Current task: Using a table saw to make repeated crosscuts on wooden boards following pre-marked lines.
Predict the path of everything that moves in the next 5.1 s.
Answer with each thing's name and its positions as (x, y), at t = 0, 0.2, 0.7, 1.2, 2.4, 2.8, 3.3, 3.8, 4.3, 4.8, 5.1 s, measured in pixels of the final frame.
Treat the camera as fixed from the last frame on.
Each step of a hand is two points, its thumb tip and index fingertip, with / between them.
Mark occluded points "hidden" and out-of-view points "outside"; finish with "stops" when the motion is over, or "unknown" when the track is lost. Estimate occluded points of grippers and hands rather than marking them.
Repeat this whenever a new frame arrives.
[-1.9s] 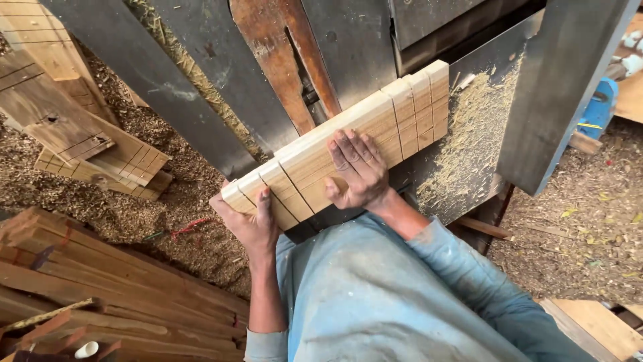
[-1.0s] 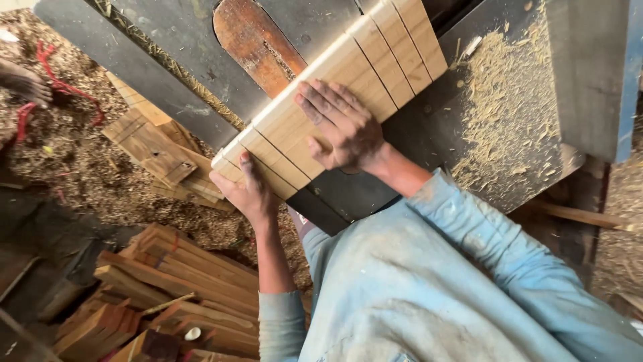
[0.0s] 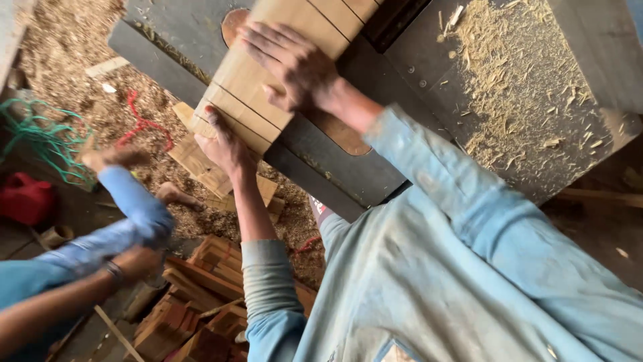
pale wooden board with marked lines: (289, 50) (266, 41) (276, 40) (320, 106) (287, 73) (284, 71) (281, 69) (281, 63) (286, 57) (289, 49) (294, 42)
left hand: (216, 110)/(217, 118) (219, 115)/(217, 119) (224, 139)/(217, 133) (259, 151)/(235, 163) (243, 120)/(222, 118) (241, 116)/(221, 115) (239, 114)/(217, 114) (235, 112)/(216, 112) (230, 114)/(215, 114) (225, 107)/(213, 108) (225, 102)/(215, 102)
right hand: (262, 84)/(248, 35) (252, 75)/(223, 29) (259, 96)/(233, 44) (316, 134)/(300, 98) (294, 92)/(284, 64) (291, 89)/(282, 61) (289, 87)/(280, 58) (283, 83)/(274, 53) (272, 79)/(263, 50) (273, 69)/(260, 46) (263, 79)/(259, 41)

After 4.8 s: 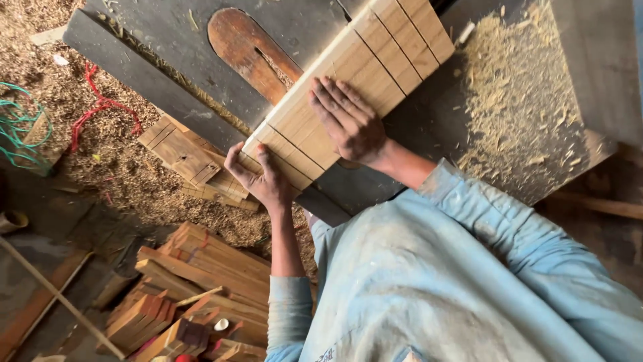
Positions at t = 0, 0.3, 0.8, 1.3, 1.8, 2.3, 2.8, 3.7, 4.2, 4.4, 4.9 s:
pale wooden board with marked lines: (344, 93) (351, 86) (351, 85) (355, 80) (324, 45) (270, 105) (304, 171) (364, 153) (373, 144) (366, 137) (363, 130)
left hand: (261, 148)/(244, 147) (263, 144)/(249, 142) (264, 142)/(249, 141) (268, 140)/(248, 137) (255, 110)/(224, 117) (263, 204)/(248, 214) (300, 244)/(317, 228) (285, 191)/(288, 193) (299, 178)/(304, 183) (291, 171)/(298, 179) (282, 166)/(279, 165)
right hand: (329, 119)/(315, 91) (320, 131)/(316, 86) (320, 122)/(317, 82) (320, 117)/(317, 77) (303, 82)/(291, 32) (422, 241)/(405, 217) (412, 223)/(405, 206) (356, 183)/(351, 158) (353, 185)/(350, 153) (348, 181)/(339, 150) (335, 182)/(337, 140)

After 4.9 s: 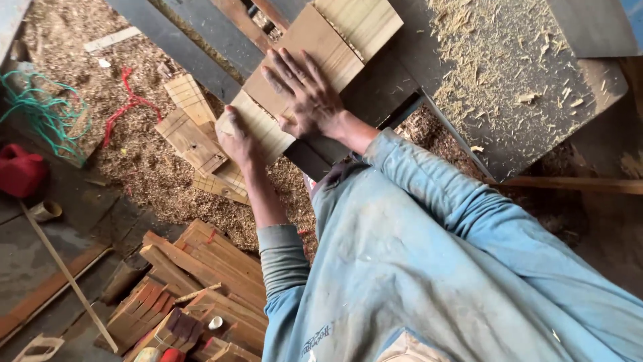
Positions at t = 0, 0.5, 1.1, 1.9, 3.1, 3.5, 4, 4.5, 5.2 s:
pale wooden board with marked lines: (309, 68) (306, 66) (303, 61) (301, 39) (276, 36) (312, 126) (325, 92) (324, 83) (320, 68)
left hand: (231, 109)/(236, 115) (224, 105)/(231, 112) (221, 101)/(231, 111) (219, 89)/(226, 98) (216, 110)/(221, 109) (245, 159)/(247, 153) (258, 132)/(261, 139) (255, 115)/(258, 124) (249, 106)/(256, 119)
right hand: (277, 118)/(268, 65) (273, 109)/(264, 57) (273, 103)/(261, 50) (268, 91)/(258, 34) (258, 109)/(238, 56) (291, 166)/(276, 127) (311, 125)/(300, 94) (297, 122)/(292, 77) (292, 108)/(285, 61)

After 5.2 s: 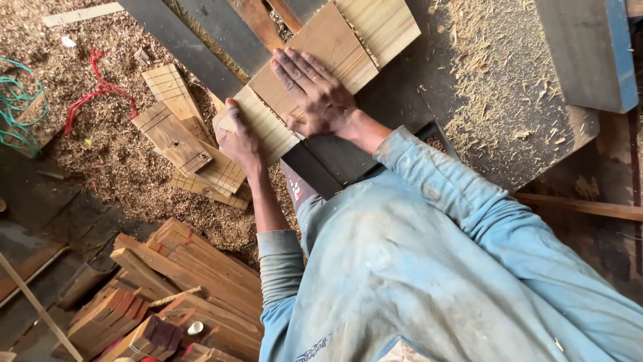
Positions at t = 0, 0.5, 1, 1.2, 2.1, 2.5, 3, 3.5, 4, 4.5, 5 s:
pale wooden board with marked lines: (316, 70) (312, 62) (300, 55) (282, 54) (304, 85) (291, 56) (301, 34) (298, 25) (295, 20) (295, 4) outside
left hand: (233, 107)/(241, 120) (225, 104)/(234, 113) (211, 104)/(223, 110) (201, 114)/(218, 111) (237, 154)/(250, 149) (219, 119)/(241, 120) (213, 88)/(230, 103) (210, 66)/(216, 86) (203, 61)/(223, 83) (197, 51)/(217, 77) (190, 42)/(215, 74)
right hand: (284, 114)/(279, 60) (279, 107)/(271, 54) (268, 105)/(253, 52) (259, 109)/(238, 55) (287, 146)/(269, 125) (267, 99)/(271, 95) (277, 103)/(268, 53) (261, 71)/(255, 12) (262, 60)/outside (262, 45)/outside (261, 42)/outside

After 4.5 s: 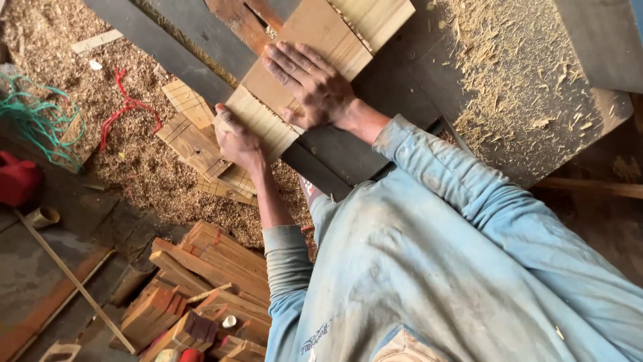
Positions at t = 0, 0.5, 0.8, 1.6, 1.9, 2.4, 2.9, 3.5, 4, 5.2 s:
pale wooden board with marked lines: (309, 62) (305, 56) (283, 46) (316, 120) (324, 116) (302, 98) (293, 82) (294, 73) (293, 79) (296, 182)
left hand: (223, 111)/(241, 127) (217, 106)/(240, 125) (213, 114)/(237, 135) (242, 160)/(253, 167) (252, 147)/(241, 156) (236, 140)/(223, 138) (224, 128)/(224, 125) (218, 119)/(219, 121) (209, 124)/(212, 125) (288, 251)/(283, 256)
right hand: (282, 106)/(270, 57) (281, 104)/(268, 50) (267, 102)/(244, 52) (296, 147)/(282, 118) (305, 139)/(290, 109) (293, 127)/(285, 95) (286, 115)/(277, 82) (270, 107)/(267, 71) (263, 112)/(258, 72) (355, 232)/(345, 214)

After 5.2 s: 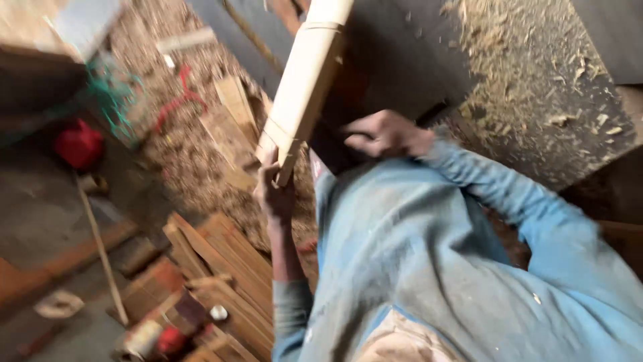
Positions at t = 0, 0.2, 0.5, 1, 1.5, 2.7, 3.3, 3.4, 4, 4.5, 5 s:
pale wooden board with marked lines: (304, 85) (322, 101) (304, 94) (332, 98) (347, 69) (323, 39) (323, 30) (322, 30) (329, 35) (333, 33) (326, 34)
left hand: (283, 160)/(277, 164) (290, 172)/(289, 168) (280, 179)/(275, 166) (258, 103)/(253, 100) (276, 93)/(265, 102) (264, 74)/(256, 71) (262, 65)/(253, 64) (261, 63)/(253, 62) (262, 70)/(256, 73) (257, 69)/(252, 68) (255, 66)/(251, 67)
right hand: (353, 142)/(347, 128) (386, 134)/(380, 122) (391, 134)/(384, 124) (386, 132)/(381, 122) (325, 90)/(321, 54) (316, 77)/(314, 46) (311, 66)/(309, 36) (310, 65)/(309, 35) (302, 55)/(301, 26) (303, 57)/(301, 27) (298, 59)/(297, 27)

